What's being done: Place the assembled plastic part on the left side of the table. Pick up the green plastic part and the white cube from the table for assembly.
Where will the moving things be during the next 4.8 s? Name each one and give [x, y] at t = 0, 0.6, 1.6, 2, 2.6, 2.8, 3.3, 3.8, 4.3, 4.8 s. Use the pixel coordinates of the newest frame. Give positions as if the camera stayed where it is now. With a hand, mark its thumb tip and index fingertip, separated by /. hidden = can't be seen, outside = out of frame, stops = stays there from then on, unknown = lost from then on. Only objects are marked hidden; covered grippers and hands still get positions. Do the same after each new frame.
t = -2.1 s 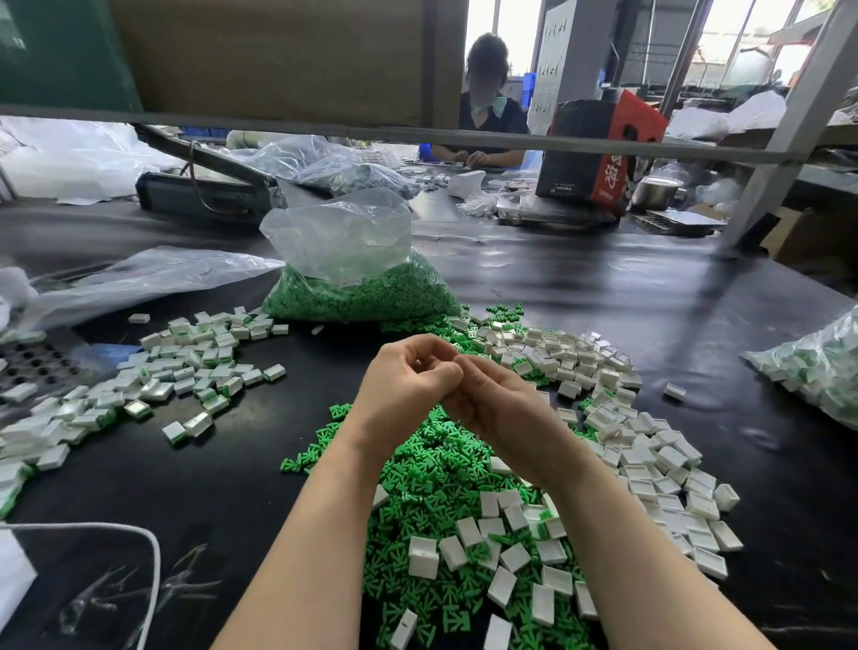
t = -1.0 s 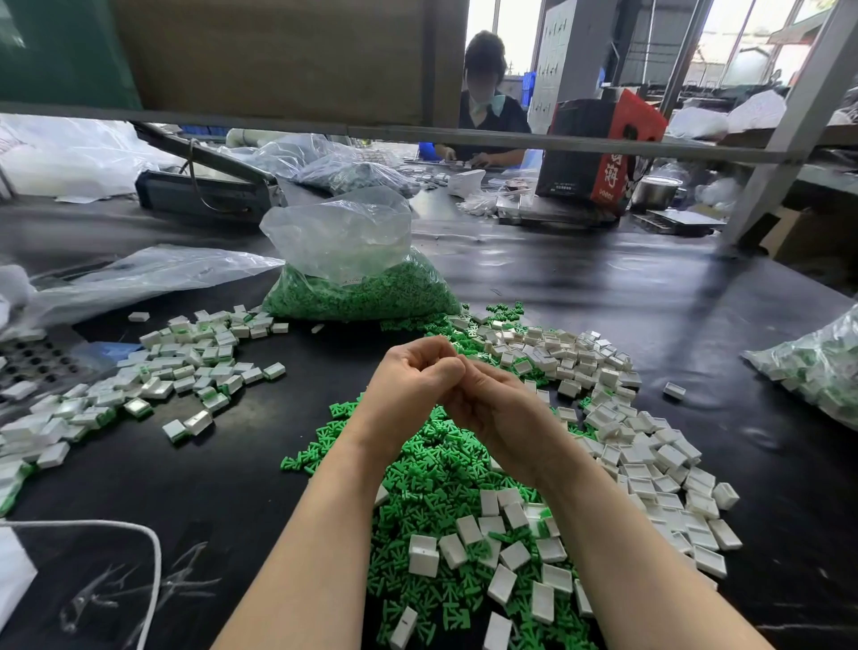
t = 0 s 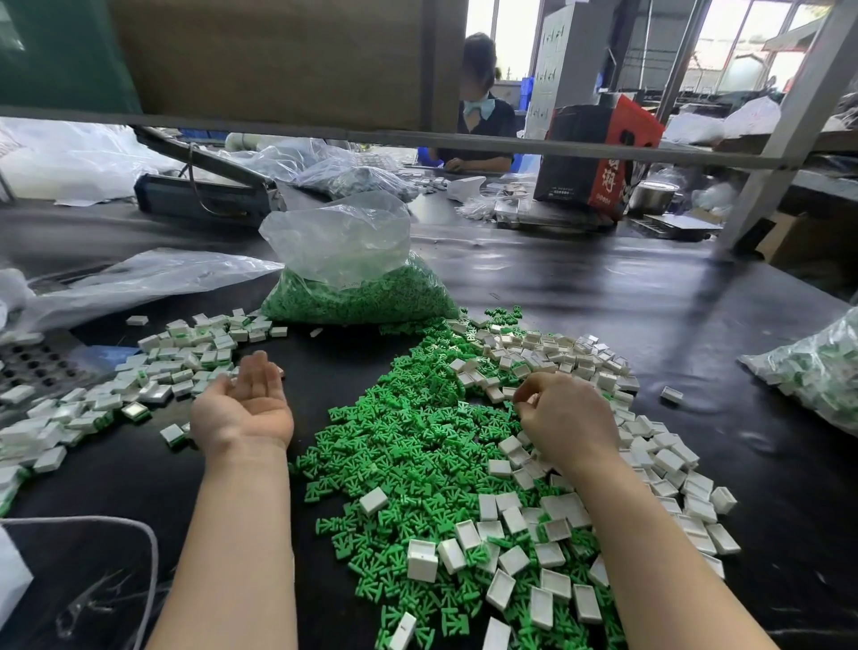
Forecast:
assembled white and green plastic part: [231, 377] hidden [242, 392] stops
white plastic cube: hidden hidden [464, 429] [453, 391] [434, 362] [428, 353] [434, 345] [449, 356] [449, 363] [452, 369]
small green plastic part: hidden hidden hidden hidden hidden hidden [470, 367] [466, 348] [461, 361] [459, 368]
left hand: [228, 378]/[246, 355] [256, 354]/[270, 346] [433, 397]/[439, 381] [456, 408]/[458, 374] [449, 366]/[442, 357] [442, 351]/[439, 349] [434, 348]/[437, 345] [450, 359]/[454, 355] [455, 362]/[455, 361] [448, 370]/[450, 366]
right hand: [518, 392]/[514, 389] [533, 391]/[540, 393] [459, 415]/[464, 412] [455, 396]/[459, 392] [452, 426]/[447, 411] [455, 422]/[455, 415] [467, 371]/[477, 367] [470, 355]/[470, 342] [467, 363]/[464, 354] [462, 369]/[460, 362]

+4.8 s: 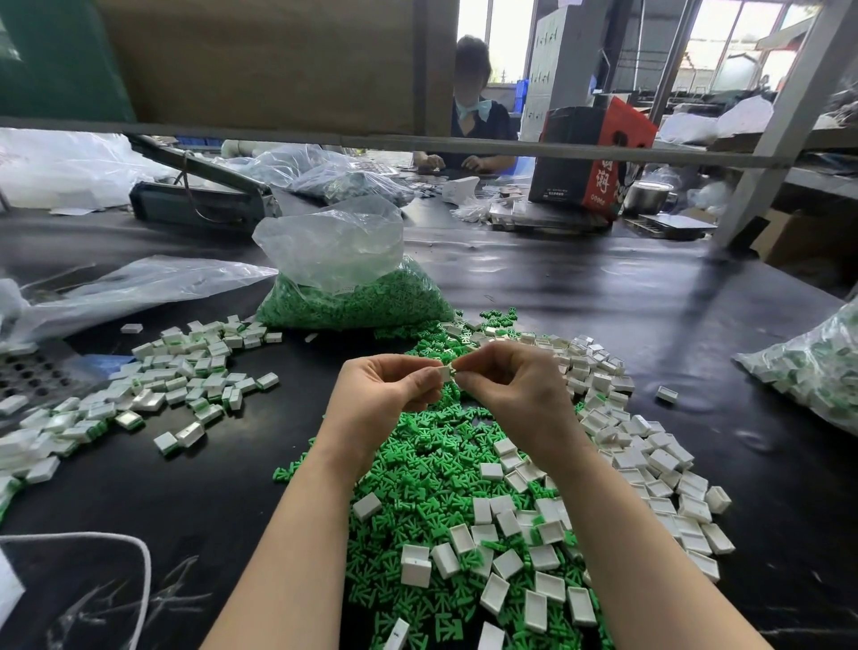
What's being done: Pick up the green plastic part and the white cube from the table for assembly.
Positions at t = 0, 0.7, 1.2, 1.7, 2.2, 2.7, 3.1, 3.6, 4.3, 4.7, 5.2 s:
white plastic cube: [445, 373] [443, 392] [447, 396] [447, 408] [450, 391] [454, 373] [454, 364] hidden hidden [446, 375] [368, 351]
small green plastic part: [452, 371] [448, 392] [451, 395] [451, 407] [455, 391] [460, 373] [462, 362] hidden hidden hidden hidden
left hand: [441, 374]/[443, 369] [438, 390]/[440, 408] [443, 396]/[444, 413] [444, 410]/[447, 423] [450, 402]/[459, 401] [458, 370]/[463, 363] [458, 366]/[464, 361] [445, 378]/[456, 379] [446, 385]/[458, 385] [444, 380]/[456, 383] [365, 349]/[378, 353]
right hand: [455, 372]/[453, 365] [451, 392]/[455, 413] [450, 400]/[466, 427] [451, 417]/[467, 440] [444, 407]/[453, 439] [463, 355]/[426, 385] [467, 347]/[437, 372] [449, 371]/[422, 383] [444, 375]/[435, 392] [449, 364]/[428, 395] [477, 380]/[475, 390]

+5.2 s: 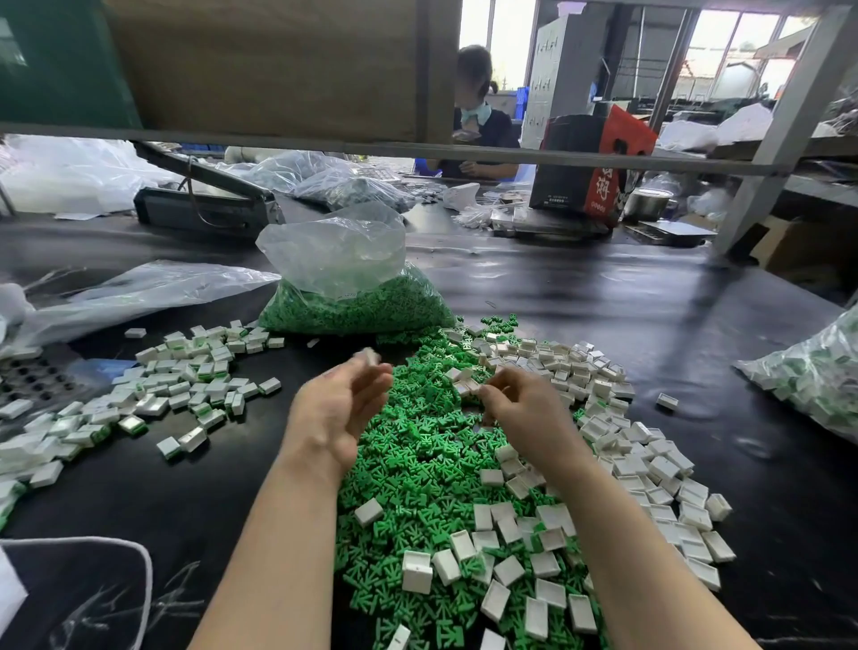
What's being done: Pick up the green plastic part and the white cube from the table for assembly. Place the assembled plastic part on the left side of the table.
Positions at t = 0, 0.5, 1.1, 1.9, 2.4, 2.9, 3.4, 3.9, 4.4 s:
white plastic cube: hidden hidden hidden [460, 378] [432, 360] [425, 357] [445, 366] stops
small green plastic part: hidden hidden hidden hidden hidden hidden [464, 358] [458, 369] [454, 377]
left hand: [367, 355]/[380, 359] [226, 392]/[240, 375] [338, 354]/[354, 348] [472, 390]/[478, 363] [441, 362]/[440, 346] [430, 364]/[426, 347] [450, 369]/[449, 363] [453, 376]/[450, 367] [447, 376]/[446, 365]
right hand: [478, 387]/[476, 396] [528, 399]/[515, 395] [521, 406]/[518, 393] [464, 387]/[470, 360] [452, 432]/[451, 417] [457, 416]/[452, 417] [468, 362]/[474, 355] [462, 371]/[469, 365] [458, 373]/[466, 370]

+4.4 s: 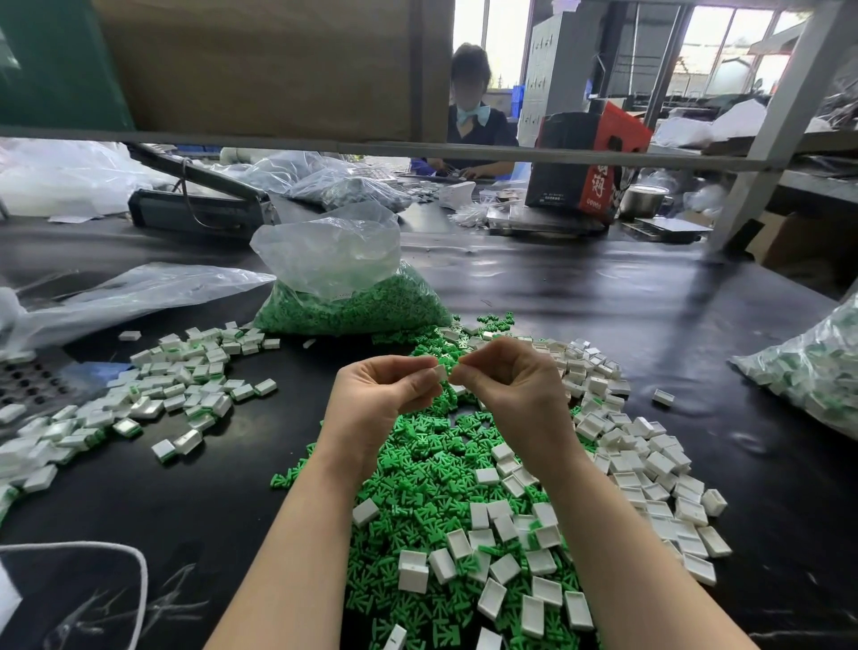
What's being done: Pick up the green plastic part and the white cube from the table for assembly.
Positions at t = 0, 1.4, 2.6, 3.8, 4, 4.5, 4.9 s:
white plastic cube: [440, 371] [445, 402] [450, 377] hidden hidden [445, 380] [448, 378]
small green plastic part: [449, 375] [449, 402] [453, 375] hidden hidden [451, 374] [453, 371]
left hand: [442, 375]/[440, 364] [440, 401]/[449, 397] [450, 379]/[453, 372] [445, 394]/[441, 399] [447, 395]/[440, 401] [443, 380]/[446, 390] [446, 375]/[450, 378]
right hand: [453, 372]/[461, 368] [449, 403]/[460, 427] [456, 358]/[418, 402] [441, 384]/[419, 400] [440, 383]/[419, 404] [461, 352]/[421, 404] [462, 356]/[433, 401]

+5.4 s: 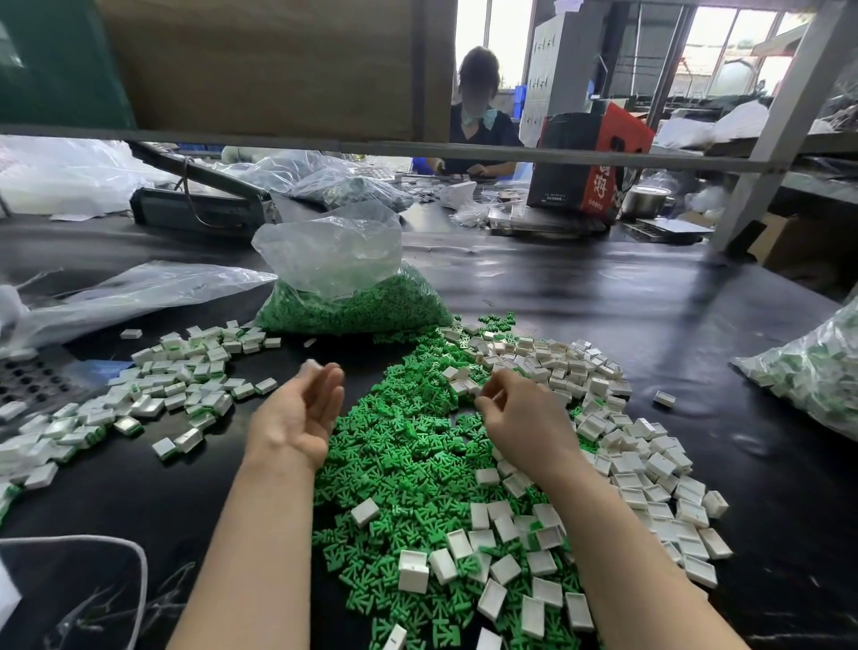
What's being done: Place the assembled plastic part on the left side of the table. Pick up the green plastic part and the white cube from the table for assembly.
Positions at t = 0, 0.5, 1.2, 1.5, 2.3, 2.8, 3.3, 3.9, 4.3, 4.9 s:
white plastic cube: [311, 367] [202, 408] [205, 432] stops
white plastic cube: hidden hidden [455, 383] [441, 380] [423, 363] [438, 374] [443, 375] [448, 371] [444, 378] [449, 383]
small green plastic part: hidden hidden hidden hidden [462, 379] [464, 366] [470, 362] [459, 359] [452, 376] [462, 379]
left hand: [318, 361]/[327, 364] [212, 397]/[242, 371] [452, 381]/[465, 378] [451, 392]/[449, 375] [433, 369]/[425, 356] [449, 376]/[447, 363] [453, 378]/[448, 368] [455, 373]/[451, 366] [450, 377]/[447, 370] [454, 395]/[459, 373]
right hand: [475, 395]/[478, 397] [543, 414]/[544, 404] [455, 384]/[461, 379] [446, 426]/[446, 408] [460, 384]/[467, 376] [461, 371]/[469, 360] [474, 358]/[476, 355] [463, 356]/[467, 355] [454, 372]/[462, 372] [467, 383]/[463, 407]

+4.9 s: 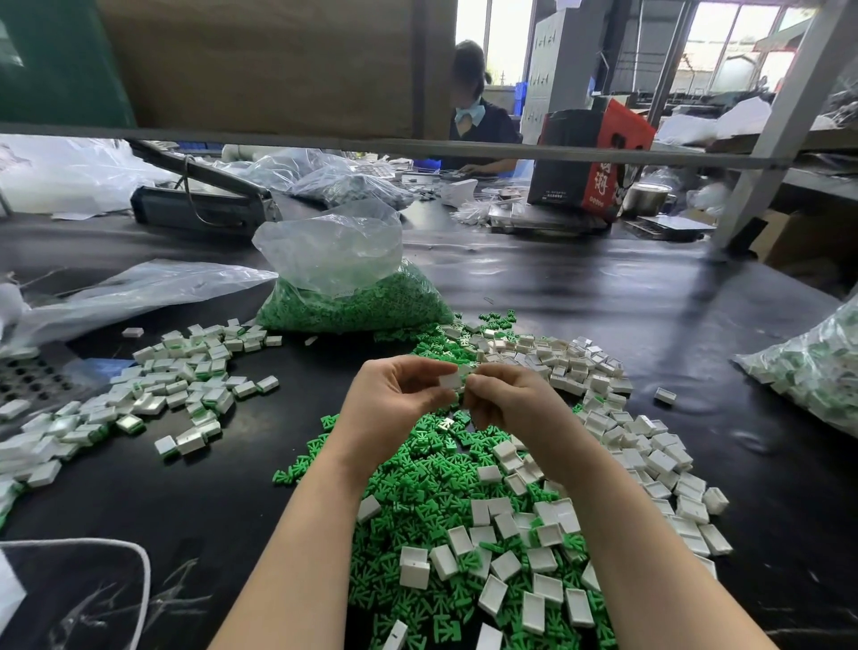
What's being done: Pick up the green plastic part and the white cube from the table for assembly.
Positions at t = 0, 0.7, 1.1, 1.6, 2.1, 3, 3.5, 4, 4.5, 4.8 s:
white plastic cube: [449, 381] [449, 379] [446, 397] [446, 401] [445, 412] [439, 386] [445, 405] [446, 416] [443, 407] [448, 398]
small green plastic part: [463, 377] [455, 378] [451, 396] [451, 398] [449, 408] [450, 385] [449, 401] [450, 412] [447, 402] [455, 395]
left hand: [455, 392]/[459, 370] [446, 363]/[450, 397] [446, 387]/[443, 414] [449, 395]/[442, 419] [446, 402]/[439, 426] [437, 376]/[432, 411] [445, 396]/[435, 422] [448, 408]/[437, 430] [441, 400]/[446, 416] [449, 394]/[457, 399]
right hand: [467, 380]/[464, 404] [459, 371]/[462, 399] [452, 401]/[460, 423] [451, 405]/[470, 428] [444, 413]/[461, 439] [451, 385]/[453, 403] [445, 408]/[450, 428] [445, 421]/[450, 437] [441, 409]/[447, 430] [460, 394]/[455, 420]

